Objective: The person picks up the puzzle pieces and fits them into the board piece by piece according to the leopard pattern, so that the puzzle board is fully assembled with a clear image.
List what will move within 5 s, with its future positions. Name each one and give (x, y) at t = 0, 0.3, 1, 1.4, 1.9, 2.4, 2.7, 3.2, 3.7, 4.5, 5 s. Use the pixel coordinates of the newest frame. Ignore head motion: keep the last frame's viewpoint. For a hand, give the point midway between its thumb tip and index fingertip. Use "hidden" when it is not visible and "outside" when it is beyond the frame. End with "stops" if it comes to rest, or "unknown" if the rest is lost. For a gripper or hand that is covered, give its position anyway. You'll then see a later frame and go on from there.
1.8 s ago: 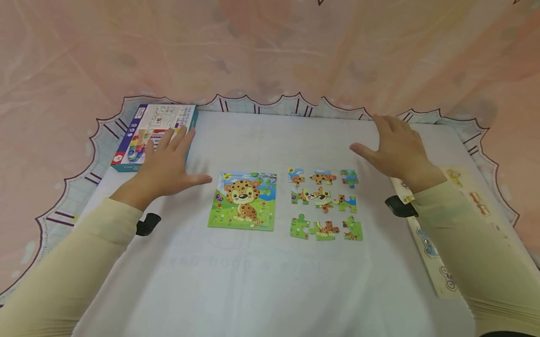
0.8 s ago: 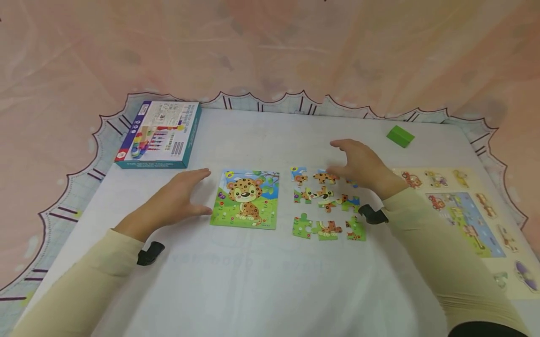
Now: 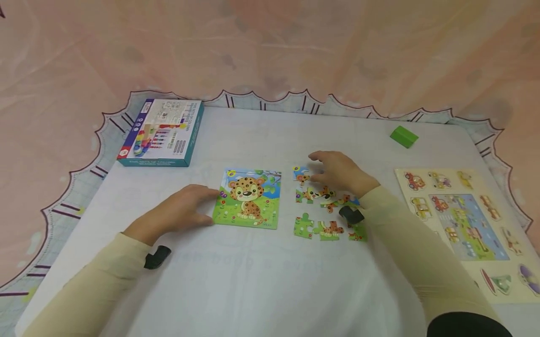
leopard puzzle board: (247, 198) (248, 198) (254, 196) stops
blue corner piece with yellow logo: (301, 173) (301, 173) (301, 173) (301, 172) (301, 172) (299, 170) (299, 169) (294, 165) (278, 173) (256, 178) (249, 178)
left hand: (211, 208) (213, 208) (220, 209) stops
right hand: (304, 168) (301, 169) (299, 169) (298, 168) (298, 169) (297, 167) (297, 166) (292, 163) (276, 169) (253, 176) (246, 176)

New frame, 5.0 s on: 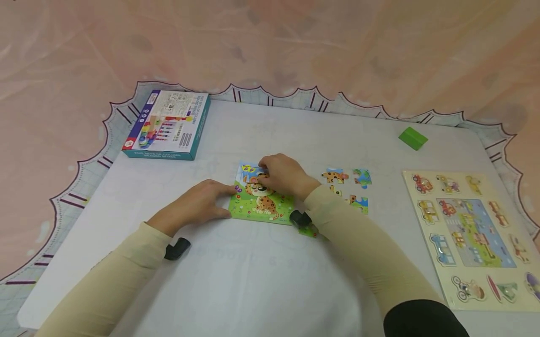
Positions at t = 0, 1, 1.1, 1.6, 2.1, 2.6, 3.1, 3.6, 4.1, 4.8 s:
right hand: (252, 172) (248, 171) (247, 171) (246, 171) (246, 173) (243, 173) (241, 173) (255, 165) (278, 164) (312, 168)

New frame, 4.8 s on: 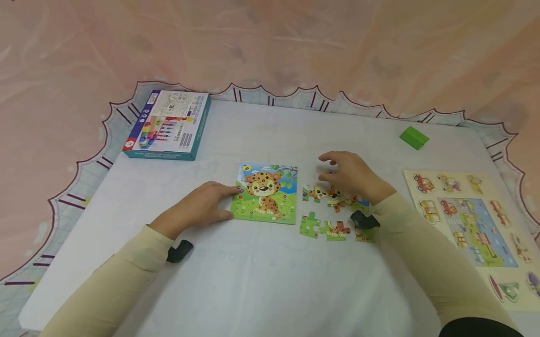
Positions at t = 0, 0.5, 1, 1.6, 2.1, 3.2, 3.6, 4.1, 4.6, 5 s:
leopard forehead puzzle piece: (336, 175) (336, 175) (335, 175) (334, 174) (330, 171) (296, 172) (286, 173) (273, 174) (268, 174) (265, 174)
right hand: (313, 168) (331, 171) (335, 173) (334, 174) (330, 172) (297, 173) (287, 173) (275, 175) (270, 174) (267, 173)

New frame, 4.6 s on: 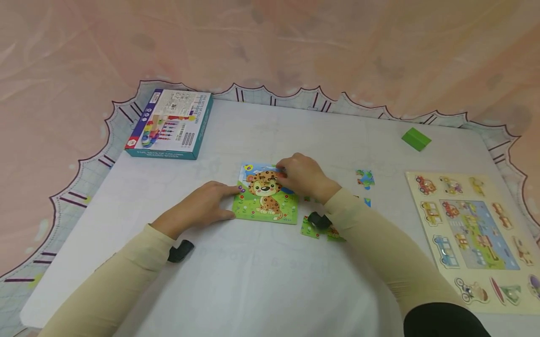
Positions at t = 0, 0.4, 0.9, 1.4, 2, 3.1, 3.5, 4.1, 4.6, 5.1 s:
right hand: (271, 174) (269, 173) (268, 173) (267, 173) (267, 174) (272, 170) (305, 162) (338, 171) (354, 178) (358, 178)

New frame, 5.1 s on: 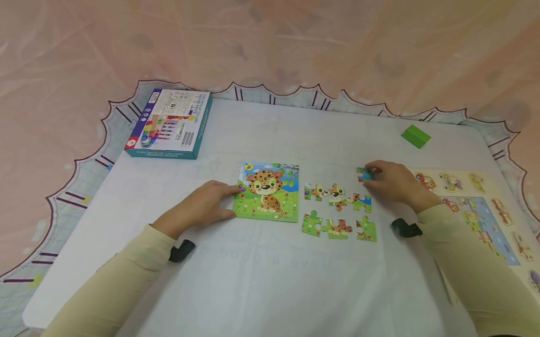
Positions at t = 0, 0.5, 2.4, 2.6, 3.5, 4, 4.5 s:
blue corner piece with green leaves: (365, 174) (367, 173) (318, 171) (313, 171) (291, 173) stops
right hand: (359, 175) (361, 174) (314, 172) (308, 173) (287, 175) (283, 176) (281, 176)

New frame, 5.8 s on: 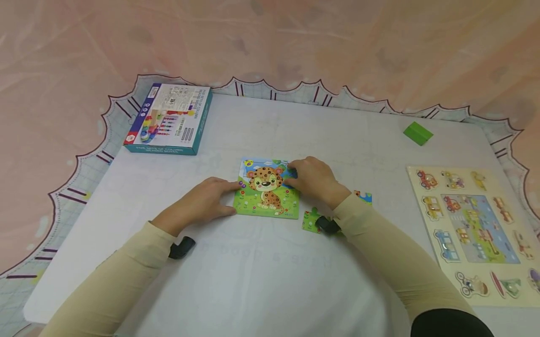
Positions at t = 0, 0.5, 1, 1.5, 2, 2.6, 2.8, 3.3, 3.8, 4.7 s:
green and blue edge piece: (313, 190) (313, 190) (313, 190) (313, 190) (313, 190) (313, 190) (313, 188) (312, 187) (312, 187) (298, 190)
right hand: (280, 174) (279, 174) (279, 173) (290, 169) (309, 171) (315, 186) (314, 188) (313, 189) (313, 187) (298, 189)

